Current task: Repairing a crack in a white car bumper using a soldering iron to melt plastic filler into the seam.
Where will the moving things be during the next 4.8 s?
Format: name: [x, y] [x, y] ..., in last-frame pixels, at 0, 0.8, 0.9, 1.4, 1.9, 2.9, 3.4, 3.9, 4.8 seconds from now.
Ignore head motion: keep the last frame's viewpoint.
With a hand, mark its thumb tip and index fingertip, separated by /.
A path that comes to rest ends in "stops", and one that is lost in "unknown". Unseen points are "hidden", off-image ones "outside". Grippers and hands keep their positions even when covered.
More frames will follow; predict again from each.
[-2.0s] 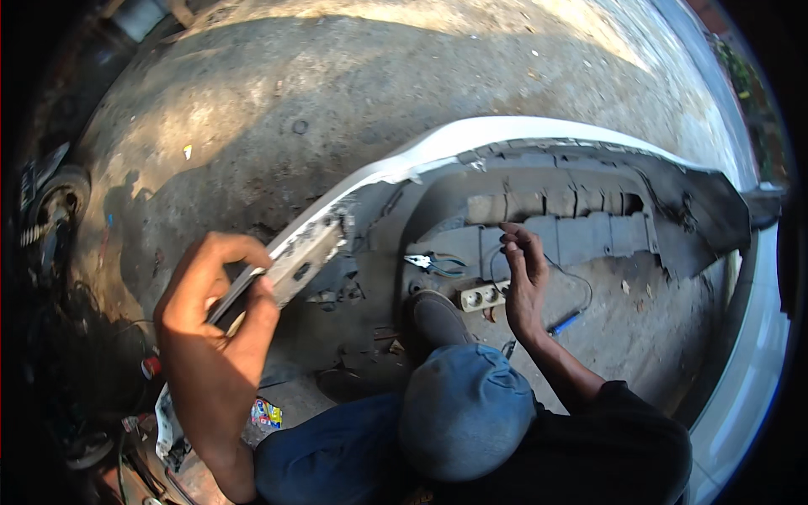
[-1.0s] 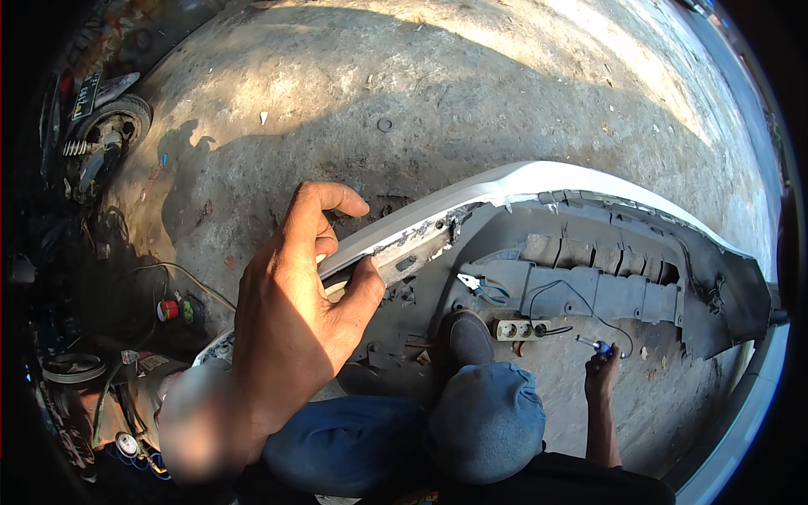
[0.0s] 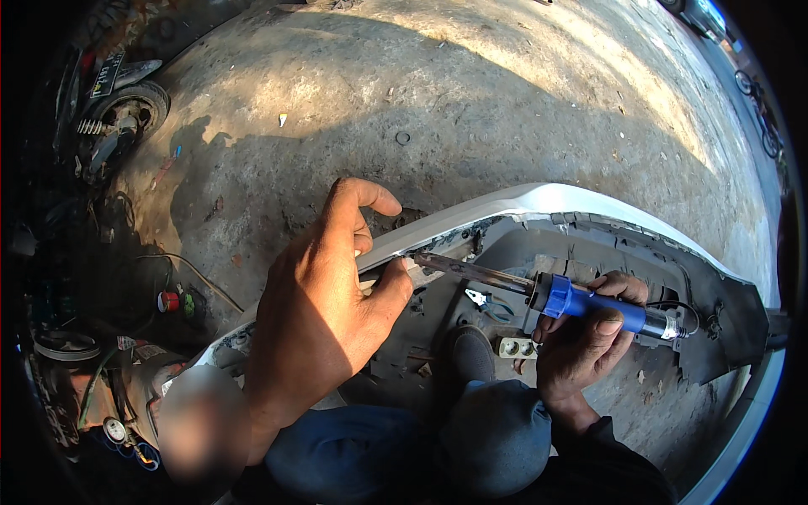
blue-handled soldering iron: [555, 295] [559, 291] [554, 287] [553, 298] [575, 304] [617, 292] [566, 305] [616, 270] [611, 276]
left hand: [382, 271]/[386, 215] [400, 270]/[384, 213] [398, 269]/[381, 212] [384, 274]/[385, 219] [385, 272]/[388, 217] [389, 267]/[388, 215] [389, 270]/[387, 214] [396, 283]/[407, 267] [389, 316]/[403, 284]
right hand: [613, 327]/[605, 279] [620, 321]/[605, 276] [613, 315]/[598, 272] [607, 324]/[606, 282] [621, 341]/[607, 290] [653, 331]/[682, 284] [671, 364]/[648, 321] [701, 310]/[673, 287] [683, 298]/[660, 281]

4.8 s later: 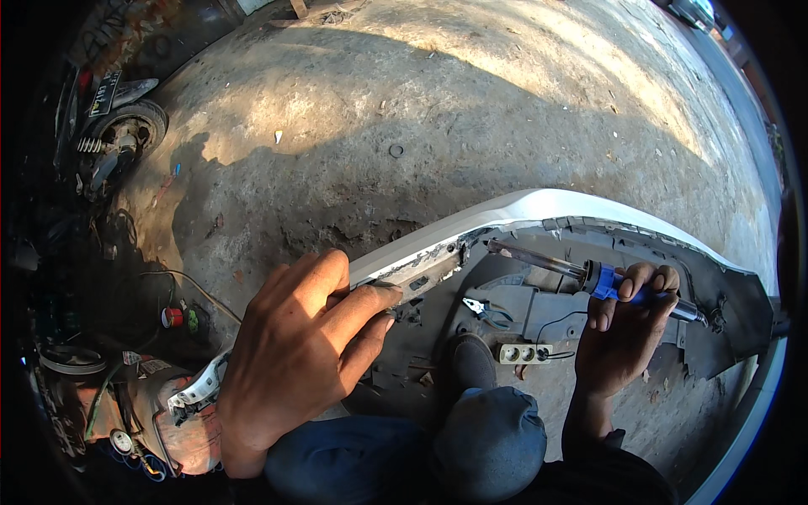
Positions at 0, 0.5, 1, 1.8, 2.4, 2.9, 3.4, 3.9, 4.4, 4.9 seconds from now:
left hand: [381, 326]/[393, 296] [382, 313]/[383, 291] [387, 306]/[390, 288] [386, 310]/[395, 293] [381, 309]/[390, 297] [377, 312]/[384, 299] [383, 312]/[382, 294] [389, 314]/[387, 296] [378, 274]/[367, 261] [391, 268]/[377, 255]
right hand: [676, 298]/[653, 282] [681, 305]/[654, 281] stops

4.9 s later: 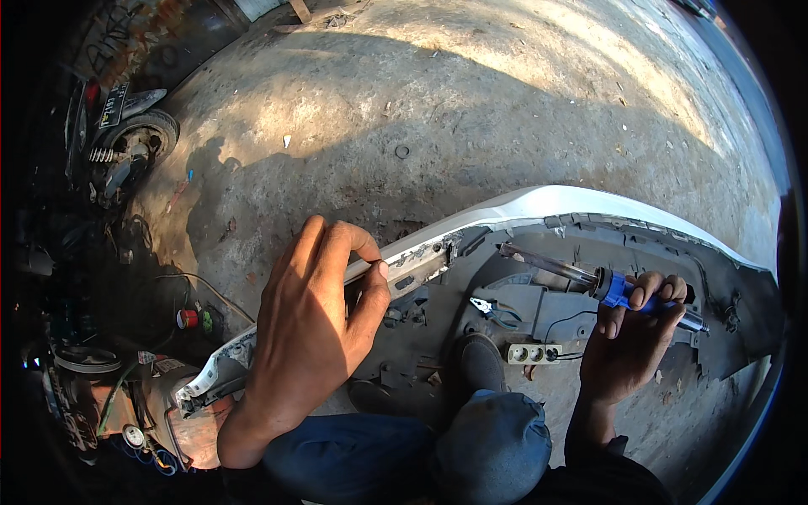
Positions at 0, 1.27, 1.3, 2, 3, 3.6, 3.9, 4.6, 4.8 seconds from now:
blue-handled soldering iron: [612, 288] [602, 277] [602, 278] [583, 299] [558, 307] [585, 303] [595, 299] [537, 308] [520, 308]
left hand: [377, 271]/[363, 259] [373, 274]/[364, 266] [375, 273]/[365, 265] [359, 280]/[350, 266] [388, 289]/[377, 271] [374, 280]/[379, 266] [370, 288]/[362, 274] [373, 287]/[355, 277] [371, 287]/[353, 277]
right hand: [686, 312]/[662, 297] [681, 311]/[654, 295] [681, 311]/[654, 295] [678, 317]/[649, 301] [679, 330]/[646, 301] [680, 324]/[648, 300] [682, 319]/[650, 299] [656, 344]/[615, 303] [639, 358]/[601, 301]

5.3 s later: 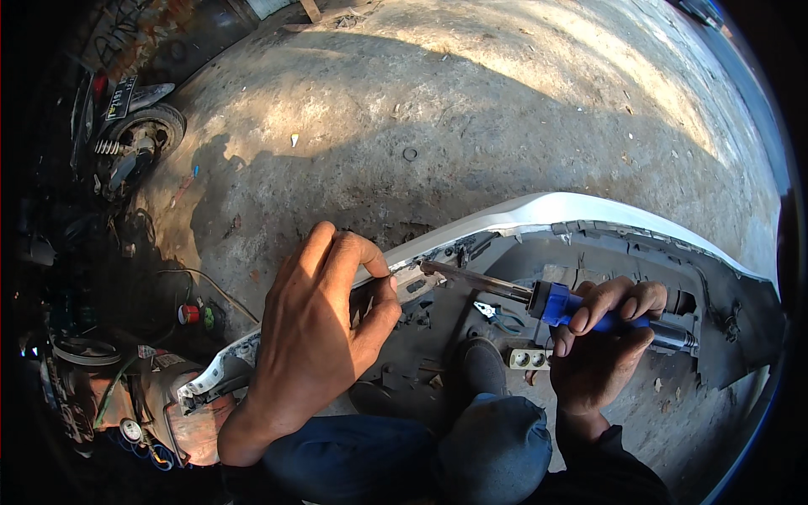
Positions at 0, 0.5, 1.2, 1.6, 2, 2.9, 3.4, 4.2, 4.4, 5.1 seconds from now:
blue-handled soldering iron: [553, 304] [643, 298] [581, 419] [582, 408] stops
small piece of thin wire: [393, 274] [412, 294] [488, 368] [516, 346] [478, 353] [454, 345] [448, 343] [423, 370] [409, 369] [400, 269]
left hand: [381, 290]/[368, 273] [396, 300]/[383, 283] [487, 370]/[477, 360] [510, 358]/[497, 351] [464, 360]/[461, 344] [439, 349]/[439, 334] [438, 342]/[438, 334] [421, 369]/[420, 370] [405, 365]/[407, 361] [347, 253]/[348, 227]
right hand: [661, 341]/[626, 305] [698, 319]/[681, 296] [582, 400]/[583, 406] [604, 349]/[611, 337] [497, 378]/[502, 341] [459, 363]/[469, 342] [452, 364]/[460, 339] [438, 377]/[441, 361] [426, 381]/[423, 373] [406, 284]/[417, 268]

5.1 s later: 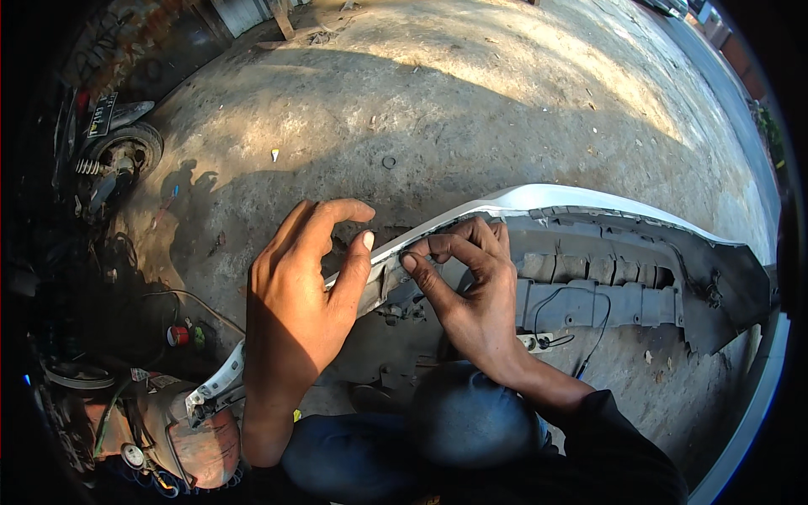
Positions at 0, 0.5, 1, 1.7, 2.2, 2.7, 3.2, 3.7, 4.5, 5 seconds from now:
blue-handled soldering iron: [579, 372] [579, 372] [579, 372] [579, 372] [579, 372] [579, 372] [579, 372] [567, 395] [601, 255] [540, 256]
left hand: [361, 238]/[361, 215] [388, 254]/[375, 242] [383, 256]/[373, 250] [385, 255]/[373, 252] [383, 254]/[371, 239] [388, 257]/[369, 237] [383, 245]/[381, 237] [357, 231]/[350, 233] [388, 329]/[368, 251] [377, 313]/[365, 256]
right hand: [409, 268]/[418, 253] [406, 267]/[418, 255] [425, 265]/[435, 251] [412, 274]/[422, 254] [413, 274]/[423, 254] [419, 270]/[429, 250] [564, 275]/[564, 273] [571, 384]/[584, 387] [662, 248]/[637, 228] [609, 266]/[603, 238]

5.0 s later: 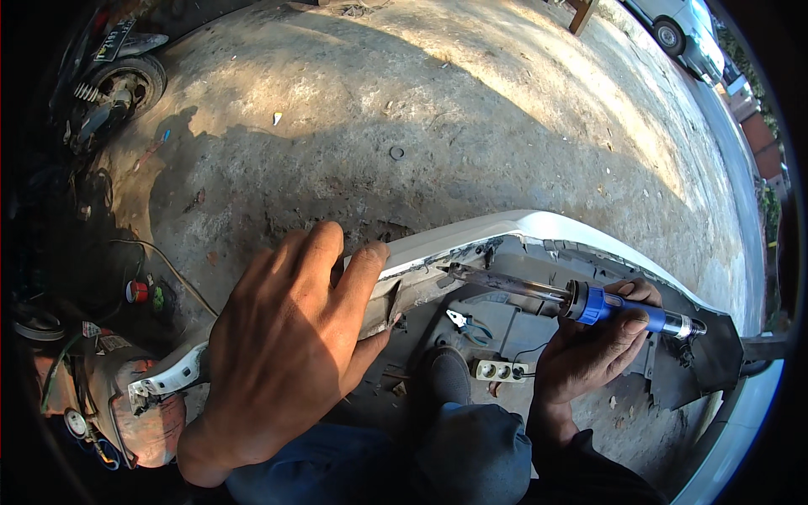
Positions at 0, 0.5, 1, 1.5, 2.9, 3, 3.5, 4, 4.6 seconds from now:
blue-handled soldering iron: [585, 303] [580, 306] [588, 288] [593, 267] [573, 268] [590, 276] [613, 262] [607, 244] [583, 276]
left hand: [375, 327]/[377, 257] [377, 328]/[387, 250] [365, 321]/[433, 282] stops
right hand: [644, 326]/[632, 291] [639, 324]/[631, 294] [645, 308]/[632, 277] [650, 276]/[631, 246] [619, 277]/[618, 248] [627, 277]/[623, 249] [656, 263]/[638, 247] [649, 289]/[651, 244] [633, 289]/[627, 258]

